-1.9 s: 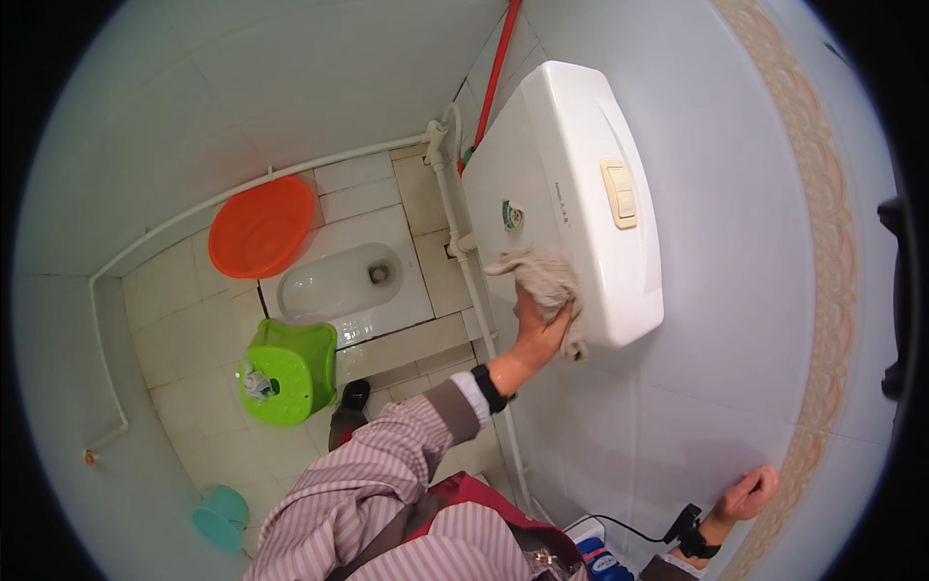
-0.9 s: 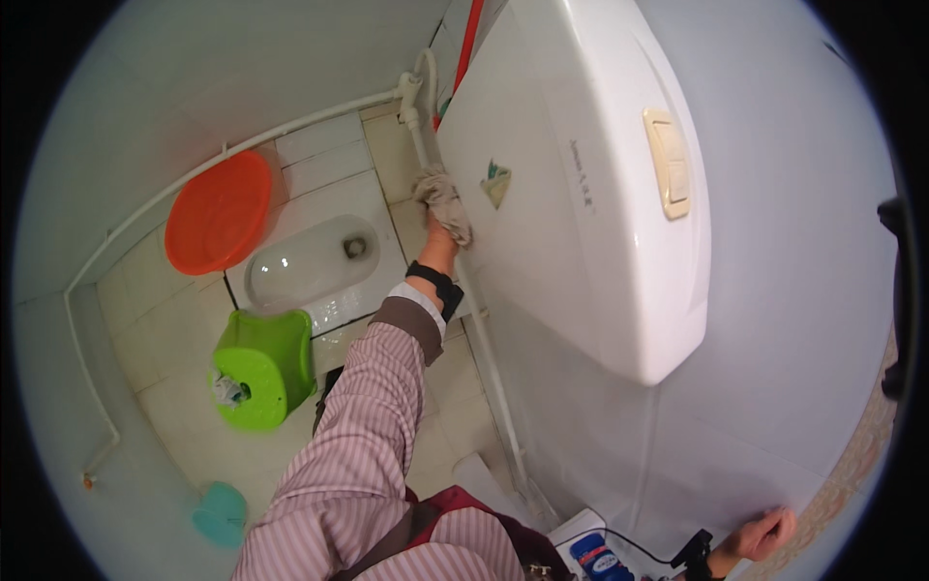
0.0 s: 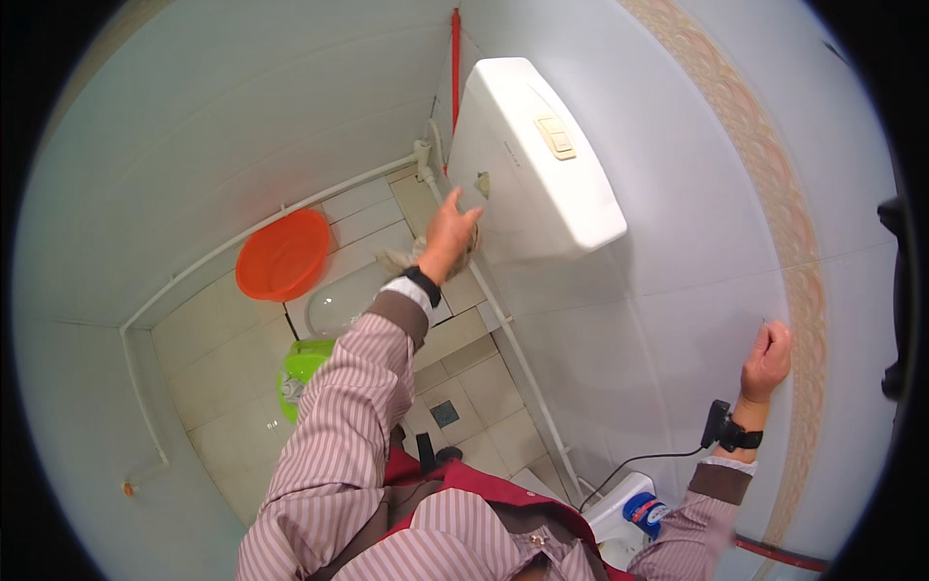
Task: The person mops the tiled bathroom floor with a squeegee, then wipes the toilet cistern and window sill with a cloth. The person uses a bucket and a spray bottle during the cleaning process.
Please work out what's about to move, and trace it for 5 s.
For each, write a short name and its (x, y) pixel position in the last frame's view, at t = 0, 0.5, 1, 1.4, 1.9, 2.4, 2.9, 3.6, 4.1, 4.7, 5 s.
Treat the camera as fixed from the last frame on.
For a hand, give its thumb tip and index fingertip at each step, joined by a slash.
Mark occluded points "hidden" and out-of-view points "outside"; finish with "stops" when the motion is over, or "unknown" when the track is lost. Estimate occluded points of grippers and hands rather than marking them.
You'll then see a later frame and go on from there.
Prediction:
grey-beige cleaning cloth: (447, 257) (451, 265) (477, 326) (505, 374) (504, 356) (494, 367) (482, 224) (467, 220) (487, 224) stops
small green and beige adhesive hook: (483, 184) (447, 226) (493, 273) (529, 323) (524, 308) (533, 324) (782, 295) stops
left hand: (481, 210)/(463, 201) (441, 231)/(435, 233) (480, 278)/(484, 279) (511, 325)/(517, 323) (513, 315)/(518, 315) (508, 325)/(513, 325) (480, 193)/(481, 200) (491, 204)/(474, 192) (487, 196)/(485, 197) (483, 184)/(480, 194) (480, 185)/(477, 193)
right hand: (766, 328)/(771, 324) (765, 329)/(770, 326) (693, 335)/(692, 337) (546, 352)/(539, 345) (541, 339)/(535, 341) (548, 321)/(543, 326) (784, 305)/(790, 298) stops

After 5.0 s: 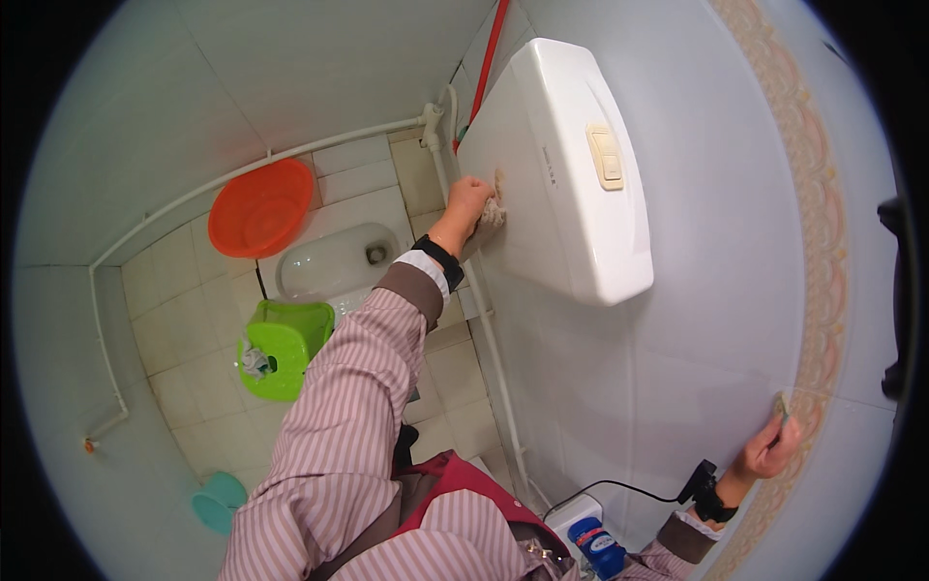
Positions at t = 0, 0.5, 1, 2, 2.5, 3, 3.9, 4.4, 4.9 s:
grey-beige cleaning cloth: (489, 215) (469, 234) (488, 234) (581, 308) (675, 346) (728, 254) (532, 281) (497, 311) (498, 85)
small green and beige adhesive hook: (782, 407) (778, 406) (779, 413) (776, 406) (775, 398) (780, 403) (775, 397) (781, 411) (781, 427)
left hand: (493, 177)/(488, 185) (510, 238)/(494, 210) (544, 255)/(540, 217) (553, 264)/(583, 254) (715, 315)/(710, 317) (810, 200)/(818, 184) (521, 297)/(532, 282) (491, 284)/(500, 264) (534, 40)/(542, 61)
right hand: (780, 417)/(787, 415) (778, 418)/(786, 415) (779, 423)/(787, 420) (777, 415)/(784, 414) (773, 404)/(783, 409) (774, 412)/(773, 425) (765, 411)/(769, 422) (778, 419)/(787, 421) (782, 438)/(790, 434)

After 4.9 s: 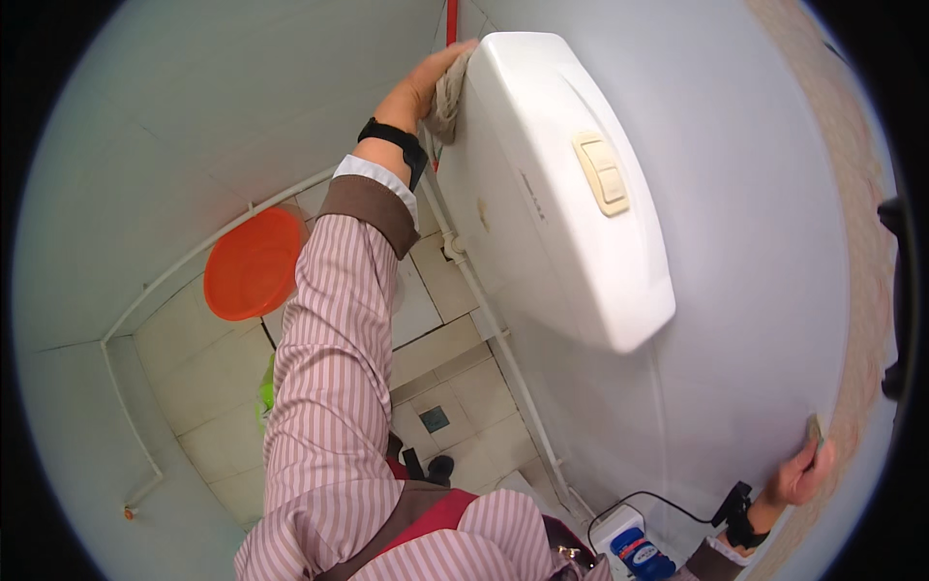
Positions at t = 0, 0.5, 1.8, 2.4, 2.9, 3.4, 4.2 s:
grey-beige cleaning cloth: (449, 99) (444, 213) (470, 261) (477, 259) (478, 257) (477, 151) (559, 91)
small green and beige adhesive hook: (814, 430) (821, 436) (813, 417) (811, 420) (811, 419) (810, 418) (800, 407)
left hand: (476, 38)/(494, 59) (427, 191)/(449, 184) (484, 233)/(474, 222) (486, 222)/(480, 221) (481, 219)/(477, 218) (451, 115)/(453, 101) (594, 89)/(570, 70)
right hand: (815, 442)/(823, 437) (827, 444)/(834, 444) (818, 424)/(823, 425) (815, 427)/(821, 428) (816, 426)/(822, 427) (811, 426)/(820, 426) (794, 419)/(807, 423)

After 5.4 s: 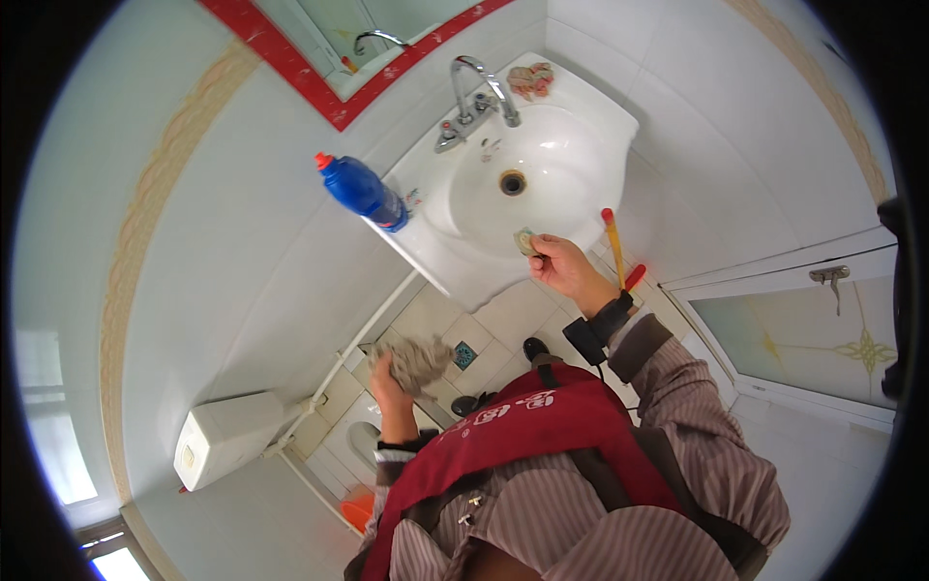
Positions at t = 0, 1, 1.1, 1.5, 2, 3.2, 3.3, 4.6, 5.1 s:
grey-beige cleaning cloth: (415, 362) (447, 259) (457, 262) (443, 256) stops
small green and beige adhesive hook: (527, 243) (664, 354) (670, 352) (694, 313) (643, 300) (539, 303) (545, 301) (386, 299) (374, 300)
left hand: (385, 353)/(393, 343) (446, 273)/(430, 242) (454, 265)/(447, 240) (688, 329)/(689, 322) (650, 312)/(654, 302) (427, 401)/(431, 402) (424, 409)/(427, 408) (239, 437)/(240, 434) (242, 436)/(244, 435)
right hand: (535, 238)/(533, 244) (673, 356)/(667, 350) (678, 355)/(671, 350) (703, 318)/(696, 315) (653, 303)/(649, 300) (540, 294)/(538, 293) (546, 292)/(543, 291) (380, 292)/(388, 291) (369, 295)/(376, 295)

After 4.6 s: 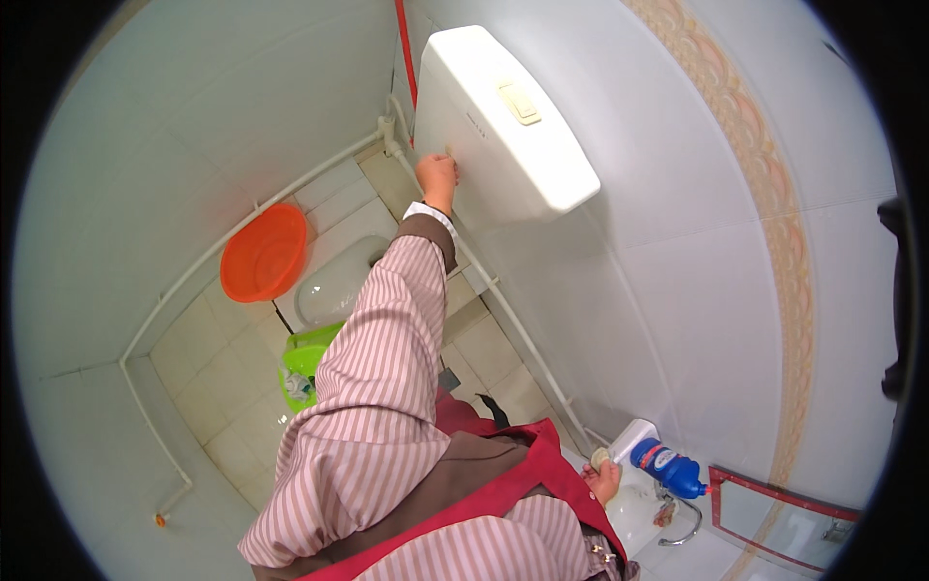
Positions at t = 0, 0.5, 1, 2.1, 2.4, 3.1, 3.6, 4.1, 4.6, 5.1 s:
small green and beige adhesive hook: (599, 458) (598, 443) (594, 430) (589, 529) (566, 559) (557, 534) (564, 528) (558, 540) (554, 566) outside
left hand: (451, 160)/(453, 160) (447, 159)/(446, 160) (446, 159)/(443, 159) (578, 489)/(575, 486) (564, 559)/(562, 557) (560, 536)/(566, 529) (568, 529)/(572, 523) (561, 543)/(566, 537) (559, 568)/(563, 563) outside
right hand: (609, 459)/(605, 460) (606, 444)/(602, 445) (603, 429)/(598, 430) (590, 537)/(586, 531) (564, 565)/(562, 559) outside outside outside outside outside

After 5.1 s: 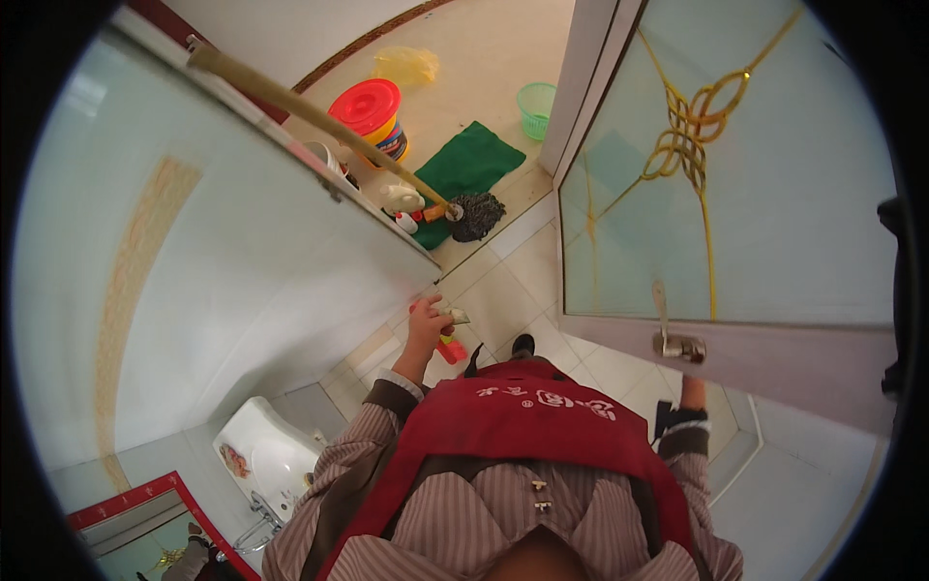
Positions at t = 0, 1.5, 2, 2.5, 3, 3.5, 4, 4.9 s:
small green and beige adhesive hook: (454, 317) (389, 141) (388, 151) (244, 136) hidden hidden hidden hidden
white door with frosted glass and gold pattern: (682, 160) hidden hidden hidden hidden (707, 176) stops
left hand: (449, 317)/(442, 298) (387, 139)/(387, 144) (388, 150)/(387, 154) (246, 139)/(250, 137) (313, 148)/(314, 152) (455, 173)/(455, 172) (505, 143)/(509, 145) (563, 179)/(564, 181)
right hand: (676, 347)/(681, 340) (527, 67)/(526, 71) (503, 56)/(504, 60) (515, 58)/(514, 59) (428, 27)/(431, 31) (410, 36)/(412, 40) (401, 55)/(402, 56) (410, 86)/(410, 91)

